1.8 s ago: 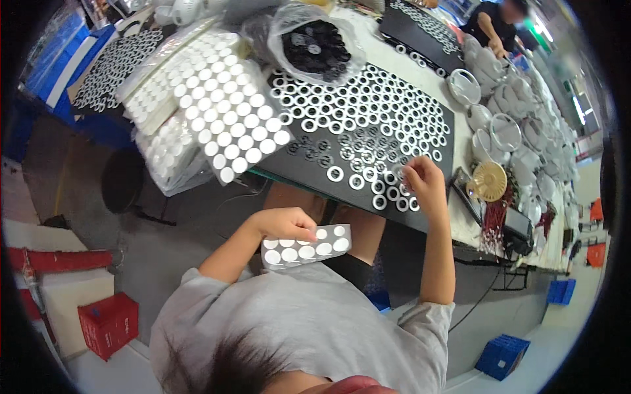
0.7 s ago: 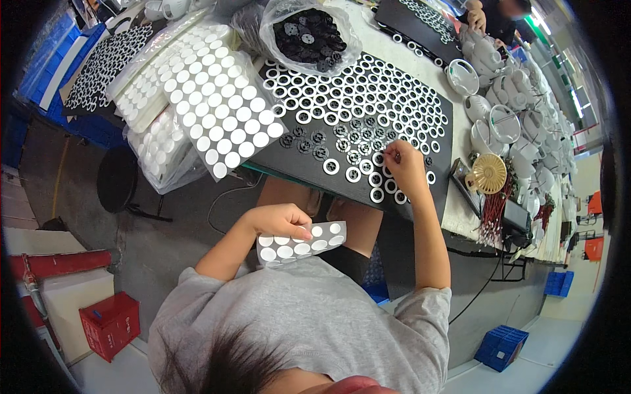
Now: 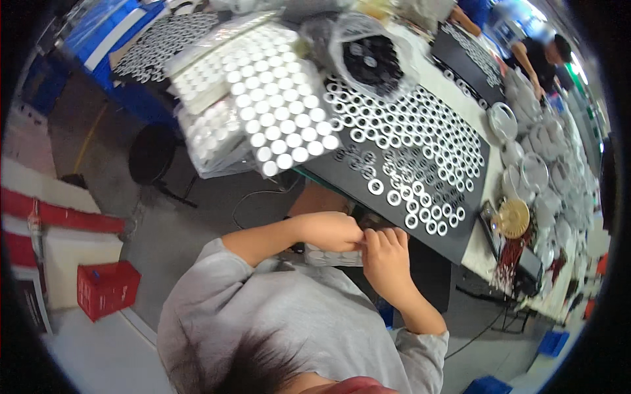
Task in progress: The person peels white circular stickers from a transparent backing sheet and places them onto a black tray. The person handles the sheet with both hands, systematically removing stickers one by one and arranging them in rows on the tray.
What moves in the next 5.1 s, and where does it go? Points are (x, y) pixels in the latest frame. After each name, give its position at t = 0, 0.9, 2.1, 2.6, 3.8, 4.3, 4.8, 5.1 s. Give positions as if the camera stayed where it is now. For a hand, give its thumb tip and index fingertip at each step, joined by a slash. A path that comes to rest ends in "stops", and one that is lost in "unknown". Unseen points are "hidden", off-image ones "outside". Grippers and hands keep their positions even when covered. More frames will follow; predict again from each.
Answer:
small transparent sheet of white stickers: (333, 254) (362, 255) (389, 277) (362, 262) (357, 253) (355, 255) (356, 253) (343, 251)
white ring sticker: hidden hidden hidden (387, 255) (398, 185) (396, 184) stops
left hand: (356, 249)/(347, 243) (378, 379)/(393, 362) (379, 275)/(383, 261) (380, 266)/(370, 256) (356, 264)/(350, 256) (351, 269)/(349, 257) (353, 261)/(346, 256) (353, 250)/(350, 245)
right hand: (367, 246)/(367, 234) (373, 272)/(381, 264) (395, 270)/(404, 270) (390, 262)/(395, 252) (405, 182)/(408, 182) (404, 179)/(406, 180) (398, 197)/(403, 192) (360, 247)/(360, 225)

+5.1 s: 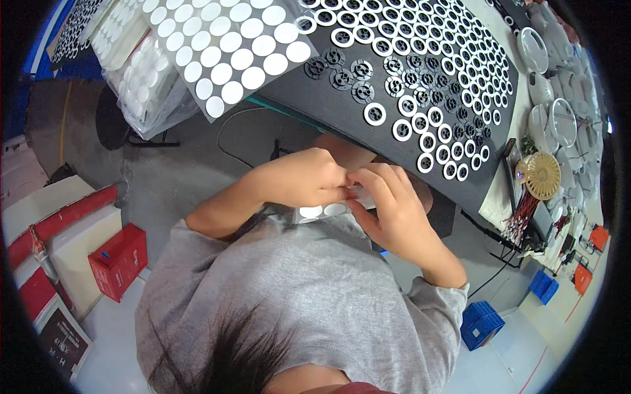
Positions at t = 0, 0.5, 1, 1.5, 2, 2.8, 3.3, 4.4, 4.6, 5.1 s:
small transparent sheet of white stickers: (333, 206) (349, 201) (339, 201) (358, 192) (356, 207) (353, 203) (355, 197) (363, 218) (366, 226) (371, 223)
white ring sticker: hidden hidden (360, 188) (460, 142) (467, 142) (470, 148) stops
white ring sticker: hidden hidden hidden hidden hidden hidden hidden (374, 197) (377, 201) (404, 203)
left hand: (347, 201)/(343, 192) (352, 198)/(342, 190) (354, 195)/(342, 197) (352, 203)/(340, 198) (348, 209)/(338, 197) (362, 193)/(348, 189) (358, 192)/(349, 185) (355, 192)/(346, 189) (357, 195)/(348, 195) (359, 181)/(347, 190)
right hand: (356, 202)/(355, 176) (364, 198)/(367, 181) (368, 196)/(371, 188) (467, 145)/(467, 147) (465, 133)/(466, 134) (364, 200)/(371, 185) (363, 191)/(368, 179) (375, 201)/(383, 194) (376, 208)/(386, 202) (408, 203)/(418, 199)

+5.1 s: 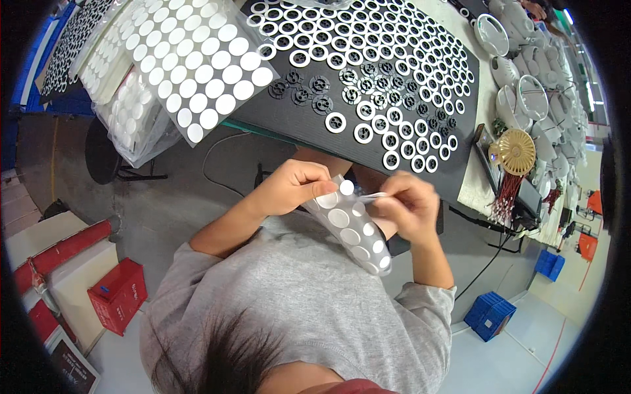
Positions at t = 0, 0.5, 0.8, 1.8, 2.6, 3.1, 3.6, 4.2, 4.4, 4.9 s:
small transparent sheet of white stickers: (348, 225) (338, 218) (337, 217) (340, 205) (342, 223) (336, 201) (331, 208) (344, 204) (345, 206) (345, 214)
white ring sticker: (371, 197) (455, 123) stops
white ring sticker: hidden hidden hidden hidden hidden hidden hidden (339, 191) (342, 192) (368, 210)
left hand: (331, 187)/(322, 197) (318, 185)/(309, 195) (319, 184)/(308, 194) (327, 181)/(313, 186) (340, 205)/(340, 195) (337, 192)/(331, 189) (336, 188)/(325, 189) (329, 182)/(320, 189) stops
right hand: (379, 199)/(388, 194) (463, 126)/(460, 129) (461, 124)/(458, 129) (349, 205)/(358, 181) (343, 213)/(344, 202) (348, 194)/(356, 184) (348, 194)/(353, 189) (412, 187)/(420, 184) (384, 193)/(391, 182) (379, 210)/(387, 204)

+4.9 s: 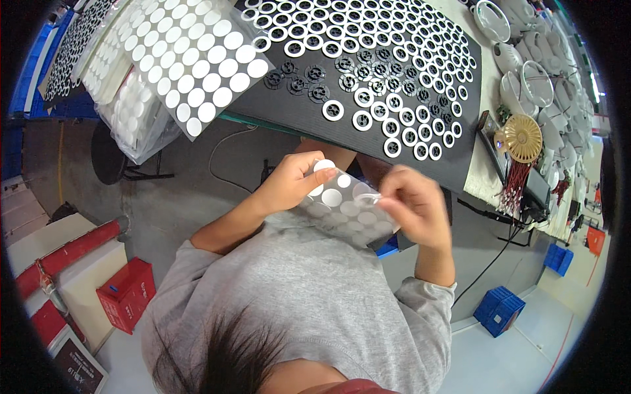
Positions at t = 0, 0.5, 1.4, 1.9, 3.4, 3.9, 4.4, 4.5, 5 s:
white ring sticker: (368, 199) (450, 119) stops
white ring sticker: hidden hidden hidden (341, 187) (441, 129) (437, 111) stops
left hand: (333, 174)/(325, 181) (336, 190)/(327, 190) (338, 186)/(325, 185) (342, 192)/(328, 193) (318, 161)/(326, 177) (321, 165)/(328, 181) (317, 160)/(325, 178) (313, 157)/(325, 172) (320, 167)/(323, 165)
right hand: (380, 200)/(389, 193) (461, 120)/(459, 123) (407, 159)/(415, 149) (351, 193)/(358, 187) (447, 136)/(448, 139) (445, 112)/(447, 113) (434, 129)/(441, 126) (405, 169)/(413, 155) (359, 203)/(366, 191)

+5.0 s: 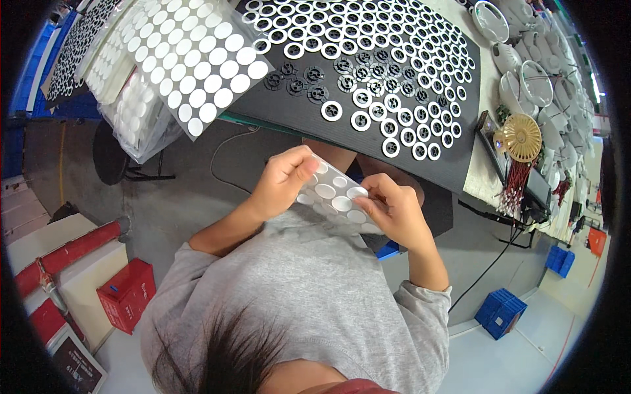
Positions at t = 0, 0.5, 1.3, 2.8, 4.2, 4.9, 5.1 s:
small transparent sheet of white stickers: (337, 197) (329, 225) (313, 213) (327, 198) (319, 209) (302, 212) (301, 213)
white ring sticker: hidden hidden (337, 191) (443, 103) stops
left hand: (319, 166)/(322, 165) (335, 210)/(328, 200) (331, 194)/(323, 192) (320, 183)/(311, 183) (336, 204)/(334, 195) (328, 191)/(323, 187) (327, 194)/(321, 190)
right hand: (357, 202)/(364, 190) (351, 209)/(352, 199) (348, 197)/(347, 187) (451, 103)/(452, 106) (347, 201)/(352, 194) (348, 195)/(345, 183) (350, 192)/(346, 183)

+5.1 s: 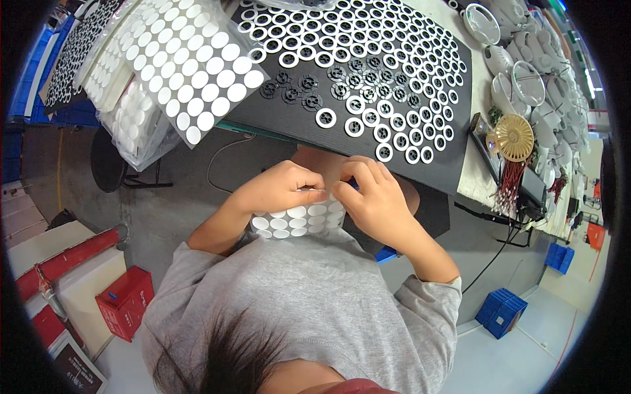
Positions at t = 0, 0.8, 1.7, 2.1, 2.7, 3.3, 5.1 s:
small transparent sheet of white stickers: (298, 218) (300, 202) (299, 203) (325, 195) (306, 211) (299, 214) (313, 222)
white ring sticker: (330, 193) (419, 100) stops
left hand: (323, 199)/(318, 195) (314, 187)/(307, 188) (319, 193)/(310, 190) (329, 192)/(324, 181) (324, 198)/(321, 192) (319, 190)/(314, 191) (327, 182)/(330, 192)
right hand: (345, 196)/(342, 187) (429, 97)/(431, 97) (397, 135)/(401, 122) (347, 197)/(341, 174) (344, 195)/(342, 186) (339, 197)/(342, 189) (341, 196)/(335, 182)

